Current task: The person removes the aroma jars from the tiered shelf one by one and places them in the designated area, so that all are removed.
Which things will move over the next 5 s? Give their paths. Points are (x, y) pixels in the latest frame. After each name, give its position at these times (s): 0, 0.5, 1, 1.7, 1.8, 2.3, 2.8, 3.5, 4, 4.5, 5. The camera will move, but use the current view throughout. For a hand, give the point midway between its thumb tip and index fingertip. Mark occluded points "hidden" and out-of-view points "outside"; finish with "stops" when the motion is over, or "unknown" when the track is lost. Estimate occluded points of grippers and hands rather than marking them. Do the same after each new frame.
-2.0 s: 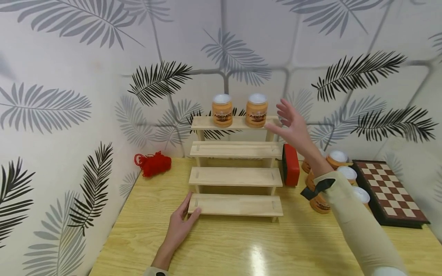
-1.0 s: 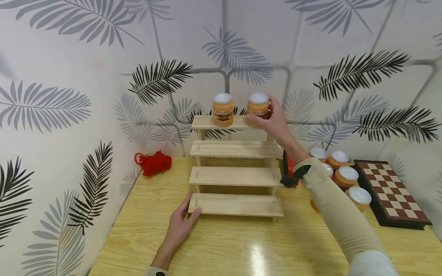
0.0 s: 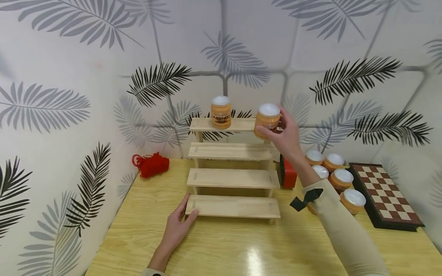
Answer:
orange aroma jar with white lid: (267, 121) (285, 150) (301, 177) (322, 212) (324, 213) (331, 220) (330, 221) (332, 223) (333, 223) (321, 226) (321, 226)
right hand: (262, 118) (279, 146) (294, 171) (312, 202) (314, 204) (320, 210) (320, 212) (320, 214) (326, 211) (320, 194) (299, 165)

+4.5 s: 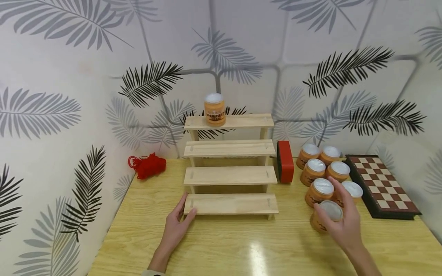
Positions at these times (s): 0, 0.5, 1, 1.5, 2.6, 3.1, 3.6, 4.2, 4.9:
right hand: (316, 188) (294, 160) (264, 129) (243, 114) (219, 106) (215, 106) (213, 108) (213, 109) (218, 110)

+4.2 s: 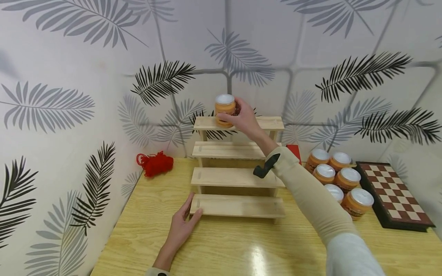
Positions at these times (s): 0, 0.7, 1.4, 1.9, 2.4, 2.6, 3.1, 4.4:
orange aroma jar with white lid: (225, 110) (231, 112) (249, 117) (268, 125) (296, 142) (310, 150) (339, 173) (372, 230)
right hand: (224, 109) (228, 111) (245, 116) (263, 122) (289, 138) (301, 147) (329, 167) (360, 217)

